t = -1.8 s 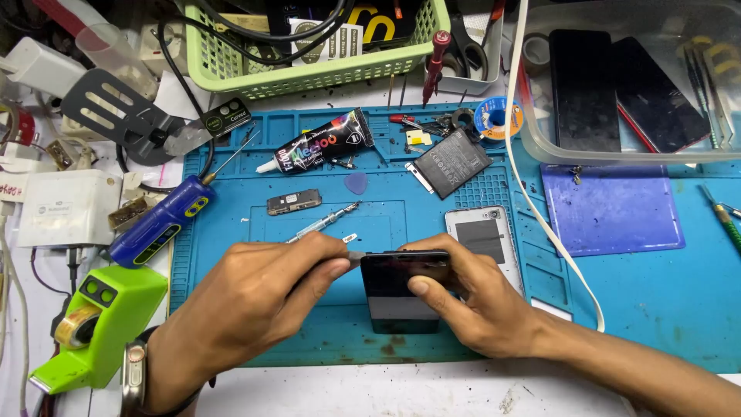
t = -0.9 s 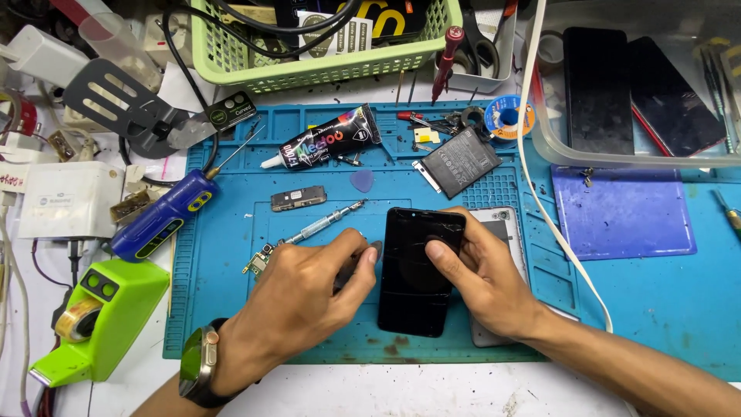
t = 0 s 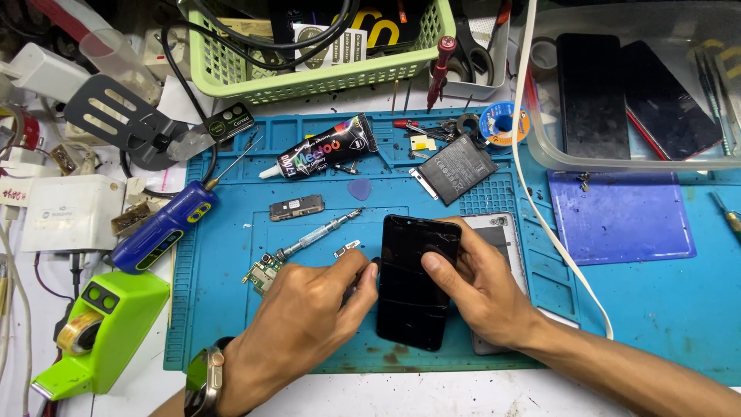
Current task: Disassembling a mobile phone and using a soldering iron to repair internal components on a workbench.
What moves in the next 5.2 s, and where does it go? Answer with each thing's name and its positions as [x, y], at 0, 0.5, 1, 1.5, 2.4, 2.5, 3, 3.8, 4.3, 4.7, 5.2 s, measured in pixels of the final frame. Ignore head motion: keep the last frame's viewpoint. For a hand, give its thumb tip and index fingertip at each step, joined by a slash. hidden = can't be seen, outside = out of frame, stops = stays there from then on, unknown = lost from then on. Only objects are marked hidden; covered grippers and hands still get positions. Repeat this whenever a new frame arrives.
phone frame with gray inner plate: [416, 281] [417, 283] [420, 283] [424, 282] [427, 282] [428, 282] [426, 290] [423, 305] [424, 309] stops
cracked phone display panel: [416, 281] [417, 283] [420, 283] [426, 282] [427, 282] [428, 282] [428, 291] [433, 305] [435, 306] [436, 302] [435, 309]
flat metal pry blade: [366, 272] [376, 274] [386, 276] [397, 278] [362, 284] [363, 284] hidden hidden hidden hidden hidden
left hand: [374, 275]/[359, 285] [375, 273]/[361, 283] [383, 272]/[378, 289] [395, 286]/[386, 295] [385, 276]/[378, 284] [385, 276]/[378, 284] [386, 274]/[385, 278] [398, 303]/[397, 297] [397, 305]/[387, 308] [396, 309]/[386, 320] [397, 314]/[385, 328]
right hand: [428, 261]/[420, 242] [427, 262]/[415, 243] [432, 265]/[424, 253] [435, 256]/[422, 216] [439, 254]/[435, 214] [438, 255]/[434, 215] [436, 270]/[430, 217] [389, 325]/[427, 250] [395, 328]/[430, 251] [398, 322]/[434, 249] [399, 318]/[431, 255]

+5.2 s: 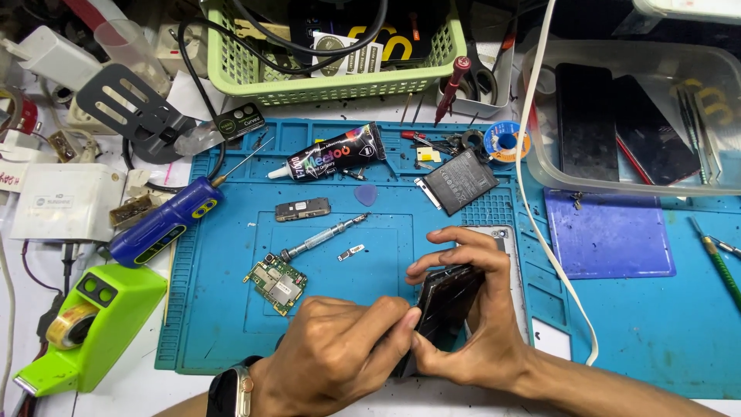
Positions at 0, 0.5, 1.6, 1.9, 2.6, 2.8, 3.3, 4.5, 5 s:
phone frame with gray inner plate: [434, 315] [435, 316] [442, 322] [435, 324] [428, 316] [409, 304] [412, 312] [426, 331] [418, 321]
cracked phone display panel: [446, 313] [448, 316] [452, 318] [449, 319] [472, 329] [462, 304] [433, 293] [437, 309] [437, 293]
left hand: [411, 316]/[396, 330] [426, 325]/[407, 327] [367, 232]/[359, 188] [433, 329]/[437, 257] [404, 280]/[416, 243] [390, 271]/[397, 238] [425, 331]/[419, 220] [455, 380]/[414, 279] [433, 356]/[409, 267]
right hand: [409, 322]/[445, 260] [405, 339]/[457, 280] [430, 332]/[462, 266] [432, 338]/[451, 274] [473, 346]/[441, 262] [482, 323]/[441, 218] [426, 293]/[447, 320] [429, 314]/[413, 266] [428, 302]/[408, 261]

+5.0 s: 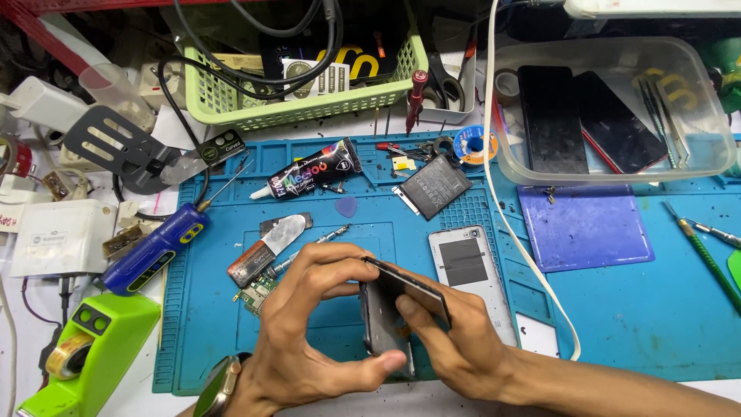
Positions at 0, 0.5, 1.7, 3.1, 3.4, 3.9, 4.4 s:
phone frame with gray inner plate: [384, 322] [351, 320] [338, 315] [340, 306] [337, 307] stops
cracked phone display panel: [411, 295] [414, 290] [396, 287] stops
left hand: [402, 355]/[372, 272] [317, 275]/[352, 246] [295, 239]/[340, 229] [343, 240]/[357, 250] [350, 246]/[358, 258] [349, 250]/[351, 253] [348, 247]/[345, 276]
right hand: [402, 304]/[382, 267] [412, 278]/[430, 306] [376, 305]/[368, 280] [393, 287]/[387, 286] [388, 293]/[407, 301] [387, 300]/[389, 301] [389, 299]/[388, 299]

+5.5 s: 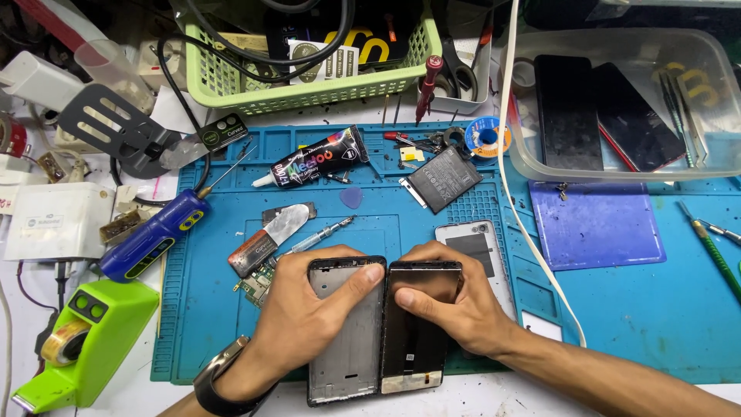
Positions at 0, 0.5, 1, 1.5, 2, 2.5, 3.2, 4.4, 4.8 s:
left hand: [381, 264]/[383, 281] [379, 264]/[383, 283] [380, 265]/[386, 277] [379, 267]/[386, 274] [379, 267]/[384, 276] [379, 267]/[384, 276] [377, 266]/[384, 268] [373, 263]/[382, 256] [370, 261]/[379, 254]

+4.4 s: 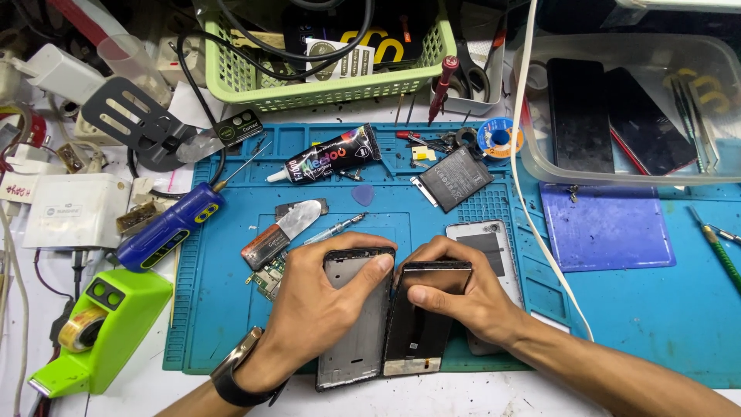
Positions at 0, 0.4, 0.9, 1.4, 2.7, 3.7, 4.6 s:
phone frame with gray inner plate: [354, 319] [354, 318] [343, 299] [339, 294] [344, 301] [345, 301] [328, 282]
cracked phone display panel: [424, 319] [422, 316] [410, 285] [406, 279] [416, 288] [419, 287] [421, 274]
left hand: [387, 256]/[395, 250] [385, 255]/[392, 249] [365, 235]/[376, 228] [360, 228]/[369, 222] [365, 234]/[374, 230] [366, 234]/[375, 231] [345, 213]/[350, 214]
right hand: [411, 292]/[413, 274] [411, 288]/[414, 271] [403, 325]/[393, 266] [407, 305]/[394, 282] [393, 316]/[418, 310] [396, 319]/[413, 312] [403, 298]/[398, 288]

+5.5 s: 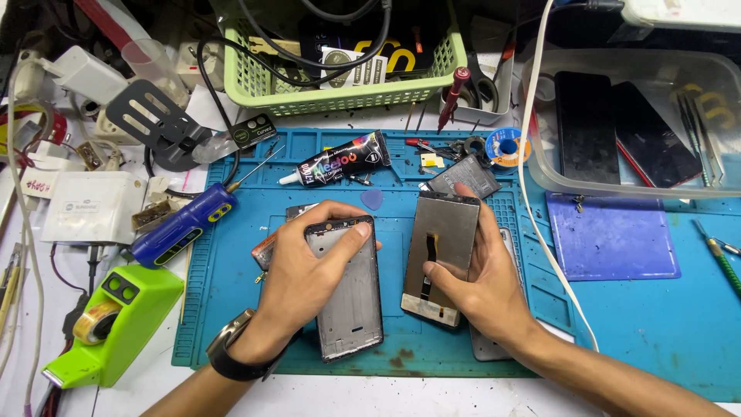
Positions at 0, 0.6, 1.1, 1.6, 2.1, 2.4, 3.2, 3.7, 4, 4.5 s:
phone frame with gray inner plate: [345, 287] [364, 287] [370, 325] [396, 285] [414, 257] [417, 254] [437, 238] [437, 242] [437, 246] [434, 247]
cracked phone display panel: [440, 259] [401, 215] stops
blue electric tool with thin metal tip: [182, 225] [182, 225] [182, 225] [201, 206] [218, 190] [212, 227] [271, 305] stops
left hand: [367, 225]/[370, 222] [367, 229]/[374, 222] [382, 278]/[391, 270] [273, 195]/[253, 155] [236, 195]/[201, 187] [242, 212]/[203, 209] [316, 319]/[314, 309] [320, 325]/[296, 328] [317, 328]/[296, 328] [317, 324]/[290, 329]
right hand: [425, 265]/[457, 186] [414, 303]/[416, 236] [399, 351]/[408, 309] [400, 314]/[384, 269] [413, 306]/[394, 248] [418, 300]/[393, 260] [461, 237]/[403, 242] [467, 240]/[402, 244] [466, 245]/[402, 249] [460, 251]/[400, 249]

